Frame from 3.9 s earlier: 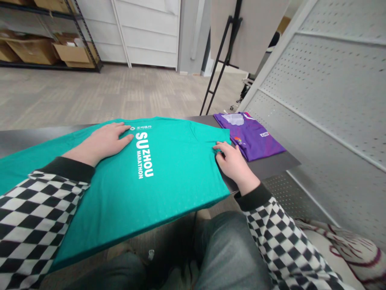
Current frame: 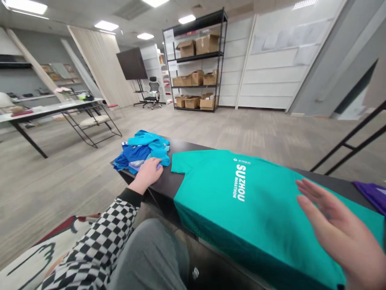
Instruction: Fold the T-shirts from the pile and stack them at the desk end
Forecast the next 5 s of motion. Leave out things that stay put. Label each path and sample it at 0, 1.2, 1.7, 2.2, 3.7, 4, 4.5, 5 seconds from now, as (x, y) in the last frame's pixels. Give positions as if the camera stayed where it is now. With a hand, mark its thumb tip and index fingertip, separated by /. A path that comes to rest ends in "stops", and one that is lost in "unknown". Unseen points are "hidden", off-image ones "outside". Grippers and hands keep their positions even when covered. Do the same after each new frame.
teal Suzhou Marathon T-shirt: (247, 201) (229, 189) (232, 196) (245, 206) (233, 199) (234, 200) (235, 203) (234, 199)
left hand: (161, 167)/(163, 163) (181, 169)/(184, 165) (183, 169)/(184, 168) (183, 168)/(185, 164) (199, 160)/(195, 154) (219, 162)/(216, 153) (220, 162)/(217, 152) (219, 159)/(216, 151)

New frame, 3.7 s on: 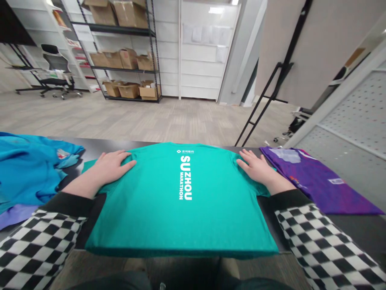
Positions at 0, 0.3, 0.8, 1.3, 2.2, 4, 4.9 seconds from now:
teal Suzhou Marathon T-shirt: (184, 193) (185, 194) (187, 196) (185, 193) (184, 195) (188, 195) (168, 204)
left hand: (135, 161)/(132, 153) (162, 157)/(159, 146) (163, 157)/(160, 145) (161, 153)/(158, 144) (155, 158)/(151, 146) (120, 147)/(112, 139) (127, 150)/(127, 144)
right hand: (236, 159)/(236, 152) (217, 155)/(217, 148) (216, 158)/(218, 148) (216, 157)/(218, 148) (223, 159)/(223, 150) (263, 156)/(264, 158) (155, 158)/(155, 159)

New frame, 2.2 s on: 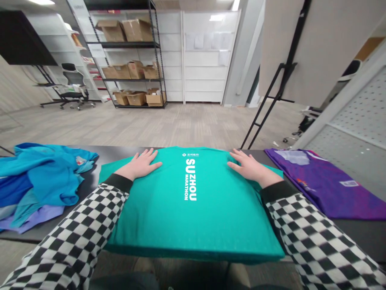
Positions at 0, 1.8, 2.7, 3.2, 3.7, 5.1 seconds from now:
teal Suzhou Marathon T-shirt: (190, 198) (191, 199) (175, 207) (175, 205) (170, 201) (169, 198)
left hand: (162, 162)/(158, 151) (130, 153)/(122, 146) (136, 156)/(136, 150) (136, 156)/(136, 150) (147, 158)/(153, 151) outside
right hand: (227, 163)/(227, 153) (268, 158)/(268, 161) (161, 163)/(161, 164) (187, 149)/(187, 149) (210, 161)/(206, 158) (200, 161)/(204, 150)

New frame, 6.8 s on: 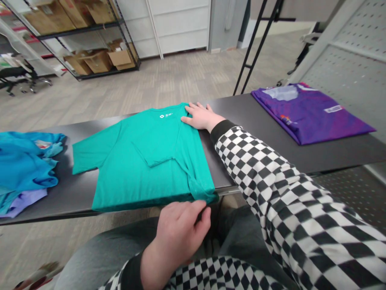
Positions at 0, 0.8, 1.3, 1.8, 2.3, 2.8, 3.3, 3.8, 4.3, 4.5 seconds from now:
teal Suzhou Marathon T-shirt: (153, 161) (153, 160) (153, 158) (156, 160) (161, 159) (160, 160) (161, 160) (162, 159) (154, 159) (152, 158)
left hand: (203, 207)/(205, 208) (187, 212)/(185, 211) (185, 210)/(185, 216) (193, 222)/(191, 225) (140, 136)/(133, 138) (136, 133)/(134, 133) (136, 136)/(136, 133) (138, 132)/(135, 127) (182, 207)/(185, 205) (187, 202)/(186, 206)
right hand: (181, 118)/(184, 107) (180, 118)/(183, 108) (182, 116)/(184, 108) (183, 113)/(185, 108) (193, 105)/(189, 106) (195, 103)/(190, 106) (192, 104)/(189, 106) (191, 99)/(189, 100) (173, 122)/(174, 121) (172, 123)/(174, 121)

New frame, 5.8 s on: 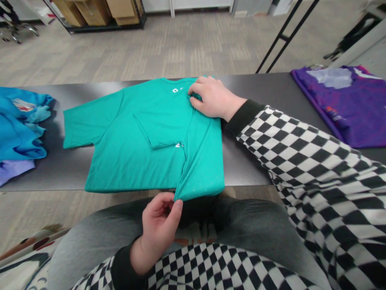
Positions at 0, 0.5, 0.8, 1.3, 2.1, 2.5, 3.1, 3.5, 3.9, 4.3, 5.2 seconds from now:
left hand: (180, 200)/(178, 203) (184, 199)/(183, 201) (185, 197)/(184, 198) (185, 197)/(184, 198) (187, 196)/(185, 199) (188, 197)/(182, 209) (187, 198)/(183, 206) (188, 194)/(182, 204) (189, 190)/(181, 202) (183, 188)/(180, 198) (207, 203)/(217, 189)
right hand: (188, 98)/(189, 96) (188, 97)/(186, 96) (183, 141)/(178, 145) (185, 151)/(185, 154) (186, 147)/(181, 149) (182, 147)/(177, 147) stops

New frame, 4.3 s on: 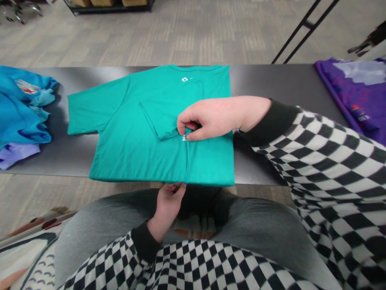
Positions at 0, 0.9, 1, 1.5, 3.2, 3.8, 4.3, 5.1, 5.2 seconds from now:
teal Suzhou Marathon T-shirt: (163, 131) (163, 131) (163, 132) (161, 131) (166, 134) (180, 133) (184, 137) (187, 137) (187, 136)
left hand: (187, 182)/(183, 191) (211, 199)/(222, 186) (208, 197)/(219, 185) (202, 194)/(209, 186) (82, 93)/(72, 90) (173, 28)/(172, 24) (210, 52)/(207, 64) (157, 73)/(157, 76) (156, 72)/(157, 75)
right hand: (187, 140)/(185, 137) (188, 139)/(183, 136) (188, 139)/(183, 136) (188, 139)/(182, 135) (227, 64)/(223, 71) (228, 65)/(223, 72) (218, 71)/(221, 86) (220, 98)/(229, 100) (222, 96)/(231, 98)

